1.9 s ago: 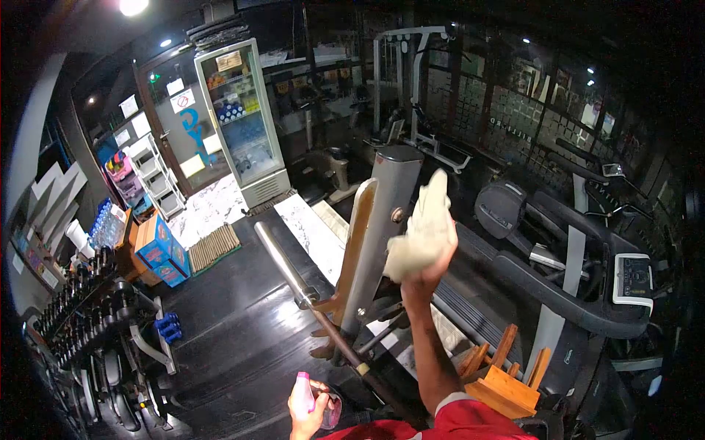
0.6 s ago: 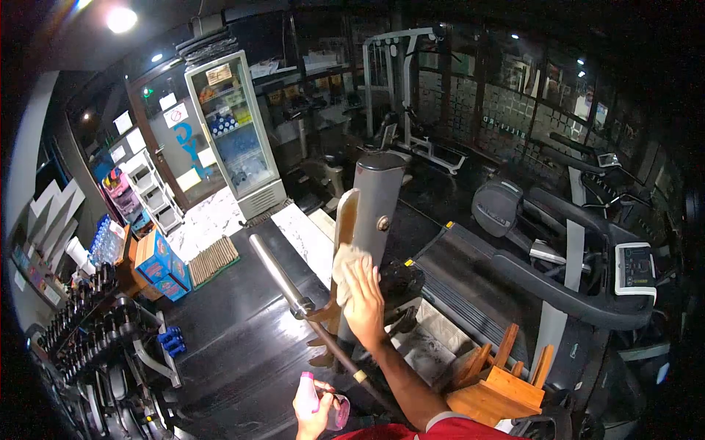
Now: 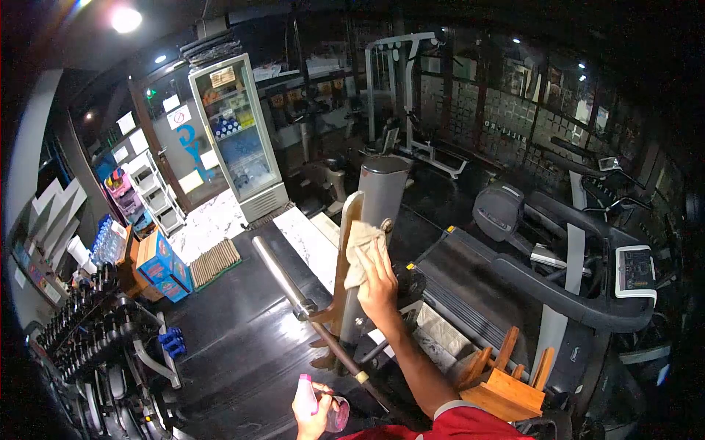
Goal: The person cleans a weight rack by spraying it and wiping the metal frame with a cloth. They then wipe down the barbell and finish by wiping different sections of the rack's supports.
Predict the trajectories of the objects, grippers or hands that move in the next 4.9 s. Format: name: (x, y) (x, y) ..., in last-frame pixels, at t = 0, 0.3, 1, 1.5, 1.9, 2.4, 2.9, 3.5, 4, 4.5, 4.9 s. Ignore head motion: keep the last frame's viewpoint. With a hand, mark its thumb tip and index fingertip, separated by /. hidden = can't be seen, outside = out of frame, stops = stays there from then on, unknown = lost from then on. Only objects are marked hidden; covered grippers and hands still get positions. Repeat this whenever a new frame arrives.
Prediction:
beige cleaning cloth: (363, 247) (392, 254) (350, 277) (370, 239) (410, 262) (360, 242) (394, 245) (344, 303) (400, 235) (363, 294) (391, 235)
right hand: (371, 276)/(359, 250) (404, 265)/(397, 245) (356, 296)/(347, 273) (377, 262)/(372, 236) (414, 268)/(421, 251) (362, 266)/(356, 243) (384, 258)/(402, 235) (353, 316)/(349, 297) (393, 251)/(406, 224) (368, 311)/(367, 284) (388, 251)/(406, 228)

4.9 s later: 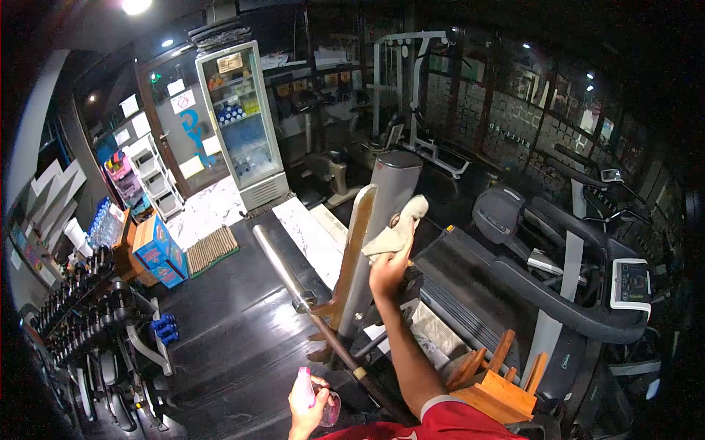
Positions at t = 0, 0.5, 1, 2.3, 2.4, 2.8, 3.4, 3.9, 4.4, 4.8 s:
beige cleaning cloth: (398, 231) (401, 242) (387, 276) (353, 263) (345, 288) (338, 330) (320, 311) (345, 321) (383, 243) (342, 323)
pink spray bottle: (315, 398) (314, 392) (324, 396) (316, 406) (314, 406) (317, 407) (311, 414) (314, 412) (318, 410) (320, 407)
left hand: (325, 389)/(320, 383) (327, 384)/(321, 375) (334, 387)/(330, 380) (327, 398)/(322, 392) (327, 397)/(322, 392) (330, 400)/(324, 393) (325, 410)/(318, 403) (327, 408)/(320, 401) (331, 405)/(325, 398) (331, 403)/(328, 395)
right hand: (394, 247)/(413, 225) (405, 240)/(410, 226) (391, 273)/(392, 262) (354, 289)/(353, 260) (344, 308)/(344, 282) (340, 332)/(341, 317) (334, 318)/(328, 298) (358, 318)/(351, 309) (376, 272)/(385, 248) (355, 327)/(346, 312)

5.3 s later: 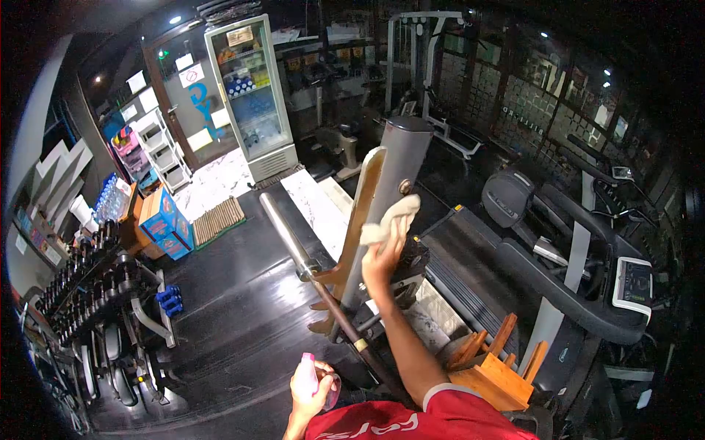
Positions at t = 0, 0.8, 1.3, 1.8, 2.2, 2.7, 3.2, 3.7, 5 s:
beige cleaning cloth: (392, 220) (436, 166) (378, 284) (413, 112) (355, 187) (352, 174) (332, 282) (340, 289) (339, 306)
pink spray bottle: (316, 382) (308, 381) (309, 377) (314, 374) (329, 362) (328, 363) (316, 370) (311, 371) (289, 365)
left hand: (330, 375)/(324, 368) (319, 374)/(313, 367) (319, 370)/(314, 363) (324, 367)/(320, 361) (340, 356)/(336, 352) (341, 357)/(337, 350) (327, 362)/(322, 356) (321, 363)/(316, 357) (301, 362)/(297, 355)
right hand: (376, 241)/(395, 219) (440, 165)/(429, 152) (381, 277)/(382, 267) (427, 126)/(415, 106) (367, 184)/(353, 172) (356, 197)/(346, 175) (347, 298)/(339, 279) (341, 302)/(345, 280) (342, 324)/(335, 306)

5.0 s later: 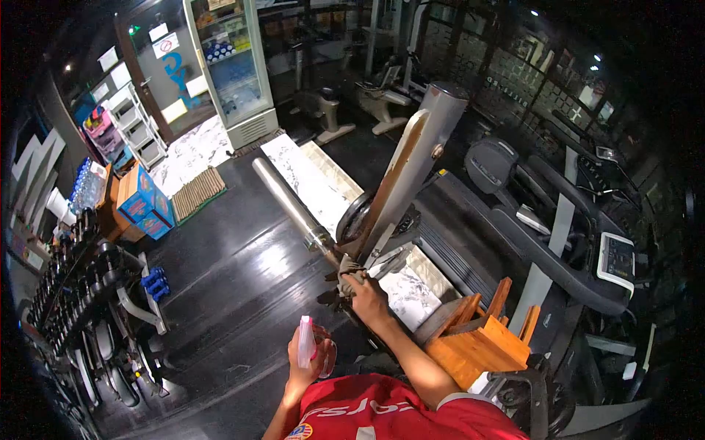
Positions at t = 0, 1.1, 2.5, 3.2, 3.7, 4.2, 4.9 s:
beige cleaning cloth: (350, 275) (395, 322) (426, 413) (452, 397) (406, 339) (381, 333) (396, 352)
pink spray bottle: (313, 345) (291, 331) (346, 368) (359, 377) (330, 359) (312, 351) (308, 347)
left hand: (326, 340)/(320, 333) (304, 344)/(305, 331) (366, 379)/(361, 374) (375, 389)/(373, 384) (347, 369)/(347, 365) (327, 358)/(328, 355) (322, 353)/(324, 350)
right hand: (355, 293)/(347, 276) (390, 344)/(388, 324) (416, 417)/(429, 414) (438, 397)/(455, 396) (400, 360)/(402, 341) (372, 348)/(379, 337) (406, 356)/(409, 344)

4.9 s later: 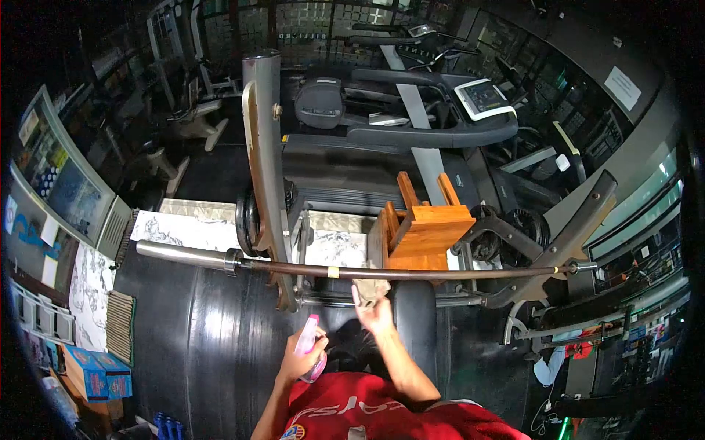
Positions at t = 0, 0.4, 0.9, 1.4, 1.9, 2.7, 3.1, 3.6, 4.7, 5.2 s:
beige cleaning cloth: (371, 291) (380, 290) (442, 278) (422, 269) (385, 280) (438, 275) (402, 281) (406, 269) (438, 269) (474, 279)
pink spray bottle: (311, 348) (315, 348) (319, 346) (319, 351) (331, 344) (345, 341) (365, 322) (383, 312) (358, 331) (357, 332)
left hand: (324, 341)/(322, 338) (330, 342)/(328, 338) (336, 341)/(334, 336) (336, 346)/(334, 342) (349, 341)/(348, 335) (362, 336)/(360, 331) (382, 318)/(377, 313) (400, 304)/(393, 302) (374, 324)/(368, 320) (374, 327)/(368, 322)
right hand: (381, 287)/(373, 277) (391, 283)/(383, 273) (438, 289)/(445, 276) (421, 264)/(427, 262) (399, 279)/(400, 267) (442, 283)/(445, 270) (418, 283)/(415, 274) (410, 287)/(407, 273) (435, 284)/(434, 274) (461, 292)/(465, 280)

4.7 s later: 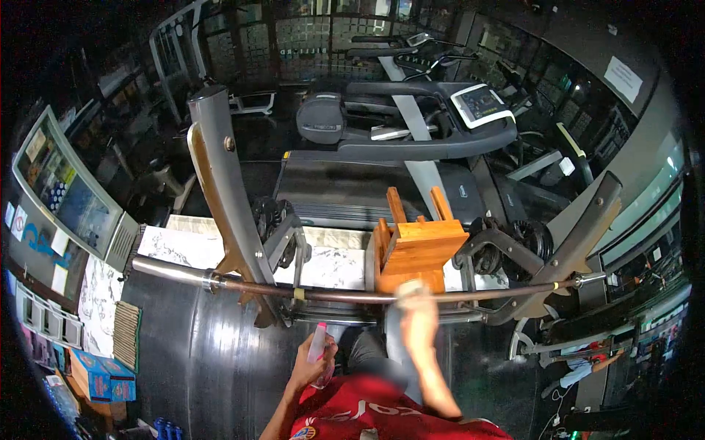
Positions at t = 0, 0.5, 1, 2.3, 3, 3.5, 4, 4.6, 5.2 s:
beige cleaning cloth: (410, 293) (453, 302) (402, 309) (402, 296) (416, 298) (425, 297) (407, 319) (416, 292) (408, 330)
pink spray bottle: (319, 352) (319, 353) (327, 355) (336, 358) (327, 357) (332, 355) (331, 345) (332, 337) (326, 336)
left hand: (336, 346)/(331, 342) (337, 350)/(332, 344) (343, 352)/(339, 346) (354, 355)/(349, 348) (343, 354)/(338, 348) (349, 352)/(345, 345) (348, 341)/(344, 333) (346, 336)/(344, 330) (341, 334)/(340, 326)
right hand: (406, 307)/(404, 297) (439, 316)/(444, 303) (405, 321)/(407, 310) (397, 314)/(398, 304) (420, 303)/(417, 292) (435, 299)/(429, 288) (425, 316)/(418, 307) (414, 285)/(422, 286) (418, 325)/(418, 321)

